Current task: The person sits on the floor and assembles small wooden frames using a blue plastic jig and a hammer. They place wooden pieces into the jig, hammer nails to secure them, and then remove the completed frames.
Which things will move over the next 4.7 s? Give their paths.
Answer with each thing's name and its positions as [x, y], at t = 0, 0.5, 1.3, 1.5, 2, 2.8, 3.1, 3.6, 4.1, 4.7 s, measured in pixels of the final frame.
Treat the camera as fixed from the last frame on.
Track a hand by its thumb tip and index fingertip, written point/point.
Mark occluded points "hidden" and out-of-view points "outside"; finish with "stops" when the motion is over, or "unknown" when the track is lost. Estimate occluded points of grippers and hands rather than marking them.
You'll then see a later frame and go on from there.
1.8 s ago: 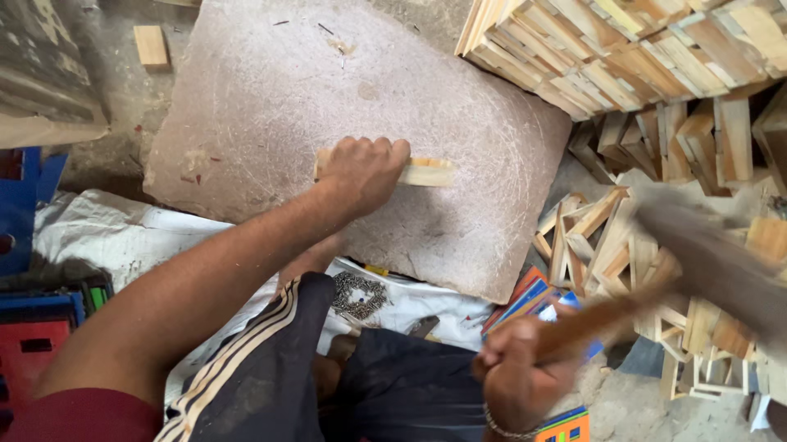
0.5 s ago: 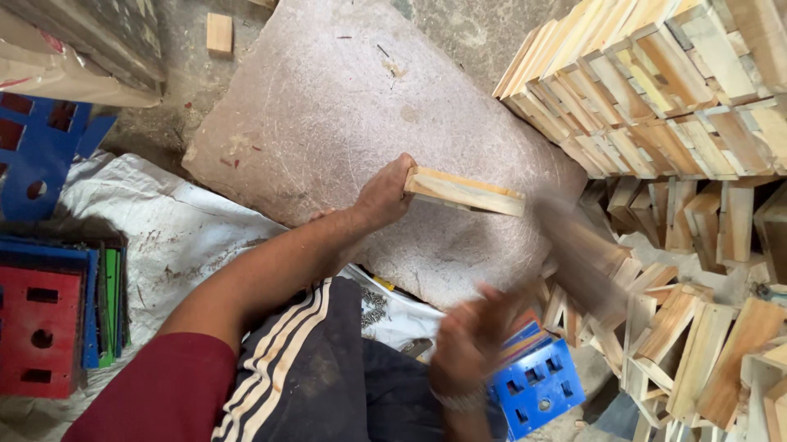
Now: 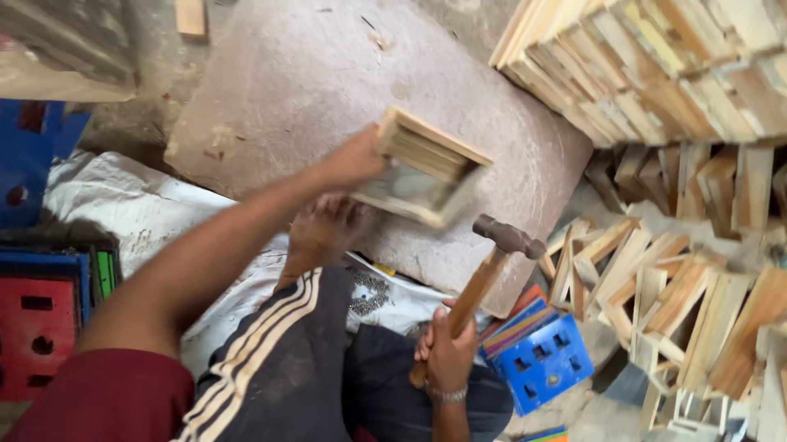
ball-peen hammer with wooden handle: [477, 285] [463, 285] [463, 285] [463, 285] [463, 285] [463, 285] [463, 285] [463, 285] [463, 285] [459, 292]
small wooden box frame: [422, 168] [390, 164] [407, 182] stops
blue plastic plate with cut-outs: [545, 363] [545, 363] [550, 359] [521, 317] [402, 169] [402, 180] [405, 170] stops
left hand: [400, 165]/[399, 146] [385, 222]/[390, 211] [406, 236]/[417, 216] [397, 193]/[391, 183] [357, 143]/[359, 133] [369, 127]/[371, 109] [366, 131]/[369, 124] [365, 137]/[366, 132] [376, 144]/[369, 139] [355, 309]/[354, 309]
right hand: [442, 311]/[442, 306] [481, 329]/[492, 328] [533, 353]/[531, 358] [469, 339]/[485, 335] [400, 231]/[409, 204] [410, 239]/[431, 212] [416, 233]/[431, 214] [410, 234]/[453, 207] [417, 242]/[458, 216] [429, 314]/[442, 307]

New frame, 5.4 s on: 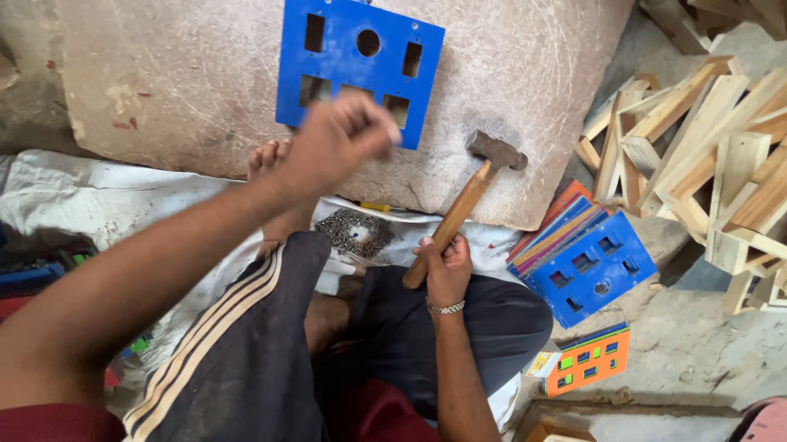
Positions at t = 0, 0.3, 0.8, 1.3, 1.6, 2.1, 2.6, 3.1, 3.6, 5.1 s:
ball-peen hammer with wooden handle: [462, 209] [466, 204] [464, 206] [466, 205] [466, 162] [441, 101] [449, 92] [478, 84] [457, 84] [466, 202]
small metal nail: hidden [392, 45] [429, 14] [412, 14] [408, 15] [403, 20] stops
left hand: [391, 133]/[388, 137] [385, 48]/[386, 42] [421, 19]/[425, 13] [418, 24]/[412, 25] [416, 24]/[413, 27] [407, 28]/outside [404, 29]/outside [397, 28]/outside [385, 13]/outside [355, 250]/[355, 244]
right hand: [427, 240]/[438, 231] [427, 238]/[437, 230] [426, 238]/[437, 229] [451, 231]/[448, 212] [439, 215]/[480, 182] [426, 159]/[460, 117] [429, 154]/[462, 112] [451, 164]/[500, 119] [436, 158]/[472, 118] [451, 226]/[442, 217]

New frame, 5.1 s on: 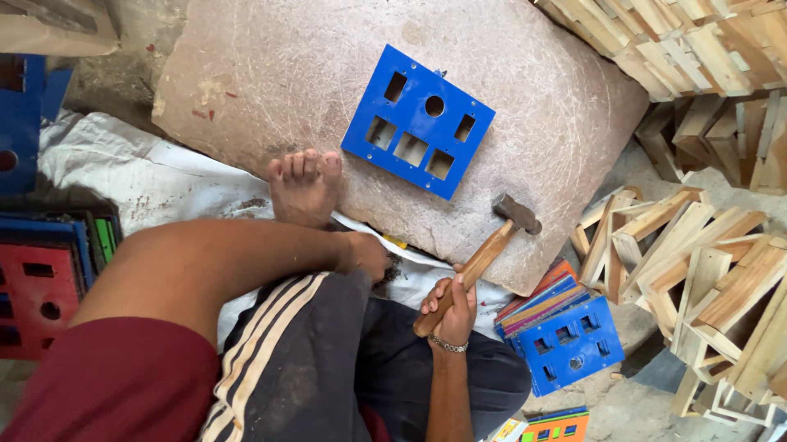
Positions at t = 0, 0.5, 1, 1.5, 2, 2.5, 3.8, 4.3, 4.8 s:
ball-peen hammer with wooden handle: [483, 258] [480, 259] [484, 263] [472, 223] [454, 134] [453, 130] [446, 130] [652, 264] [500, 133]
left hand: [362, 281]/[363, 275] [400, 269]/[403, 266] [421, 59]/[425, 56] [420, 71]/[420, 71] [415, 71]/[410, 26] [414, 68]/[401, 25] [415, 66]/[402, 23] [392, 60]/[393, 6] [389, 59]/[391, 20]
right hand: [462, 277]/[455, 267] [462, 275]/[455, 264] [471, 287]/[467, 263] [439, 264]/[477, 240] [431, 193]/[462, 160] [429, 191]/[458, 156] [426, 192]/[454, 155] [536, 236]/[633, 262] [445, 186]/[494, 166]

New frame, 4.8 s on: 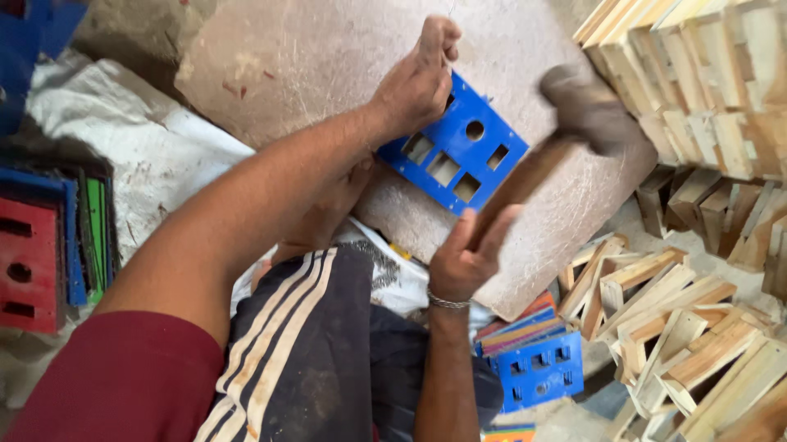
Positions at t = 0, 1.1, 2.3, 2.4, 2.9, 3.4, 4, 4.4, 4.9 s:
ball-peen hammer with wooden handle: [535, 169] [493, 233] [467, 296] [478, 289] [524, 233] [482, 299] [462, 294] [462, 287] [465, 287]
small wooden box frame: [449, 153] [459, 139] [494, 149] [492, 146] [488, 139] [452, 147] [457, 135] stops
blue plastic plate with cut-outs: [453, 144] [455, 138] [480, 167] [479, 165] [473, 162] [448, 154] [450, 135] stops
left hand: [436, 76]/[449, 39] [400, 155]/[382, 146] [463, 154]/[491, 112] [459, 152]/[477, 114] [463, 153]/[479, 118] [471, 143]/[465, 111] [372, 298]/[379, 296] [359, 290]/[359, 284] [412, 284]/[409, 285]
right hand: [471, 212]/[523, 200] [463, 254]/[502, 235] [426, 330]/[466, 309] [435, 331]/[478, 309] [474, 284]/[522, 260] [445, 331]/[487, 311] [446, 306]/[442, 288] stops

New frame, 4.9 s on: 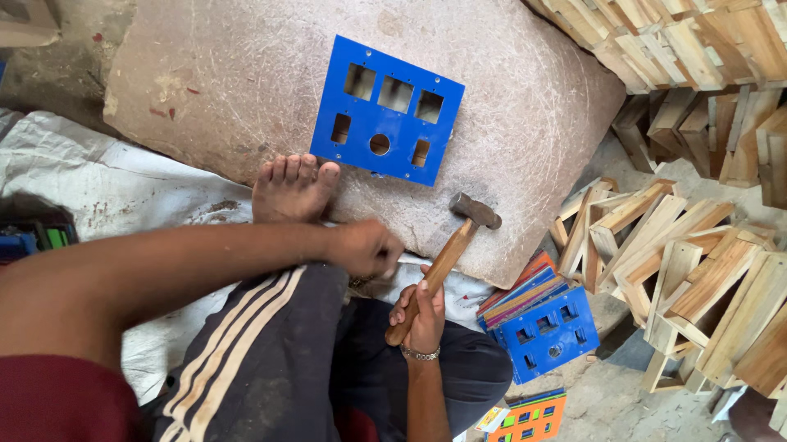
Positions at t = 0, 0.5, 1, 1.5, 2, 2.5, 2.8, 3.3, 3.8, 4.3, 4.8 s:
ball-peen hammer with wooden handle: [444, 263] [443, 264] [445, 260] [471, 184] [478, 199] [456, 266] [454, 265] [458, 263] [455, 265] [456, 227] [457, 162]
small metal nail: hidden [440, 67] [437, 71] [439, 68] hidden hidden hidden [468, 52] [440, 89] stops
left hand: [388, 270]/[385, 271] [437, 69]/[438, 65] [436, 76]/[437, 76] [434, 72]/[436, 62] [427, 77]/[441, 63] [430, 77]/[423, 82] [454, 67]/[458, 62] [459, 49]/[457, 50] [438, 89]/[439, 90] [438, 94]/[436, 98] [431, 96]/[439, 50]
right hand: [425, 281]/[421, 265] [425, 281]/[421, 265] [429, 278]/[430, 264] [443, 223]/[482, 191] [445, 231]/[489, 208] [440, 289]/[467, 268] [438, 285]/[464, 264] [442, 285]/[468, 261] [439, 285]/[466, 262] [426, 265]/[460, 240] [429, 207]/[461, 176]

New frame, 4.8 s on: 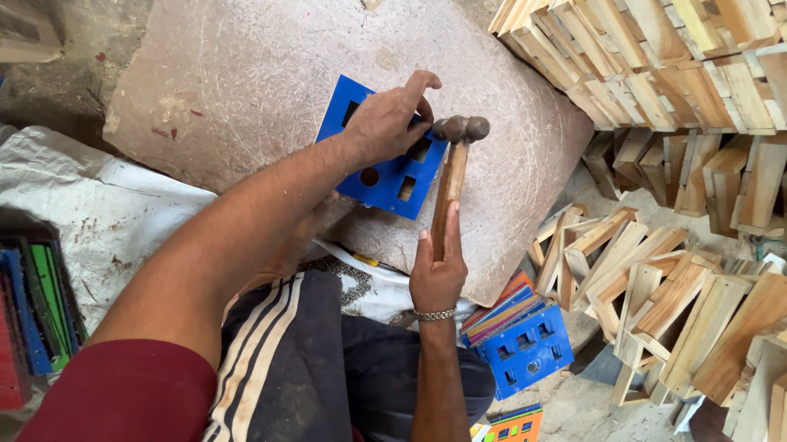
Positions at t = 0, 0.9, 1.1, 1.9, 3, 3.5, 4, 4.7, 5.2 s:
ball-peen hammer with wooden handle: [450, 190] [582, 212] [645, 312] [464, 248] [442, 296] [441, 294] [441, 292] [425, 205] [419, 168]
left hand: [425, 127]/[434, 86] [413, 119]/[426, 79] [413, 116]/[425, 81] [415, 118]/[423, 85] [330, 206]/[327, 191] [366, 97]/[374, 92] [374, 95]/[374, 97] [376, 105]/[376, 105] [372, 102]/[380, 68]
right hand: [424, 232]/[454, 203] [503, 257]/[542, 239] [473, 244]/[517, 231] [426, 278]/[469, 256] [424, 316]/[452, 292] [423, 316]/[451, 290] [418, 312]/[453, 290] [402, 249]/[432, 216] [397, 224]/[424, 187]

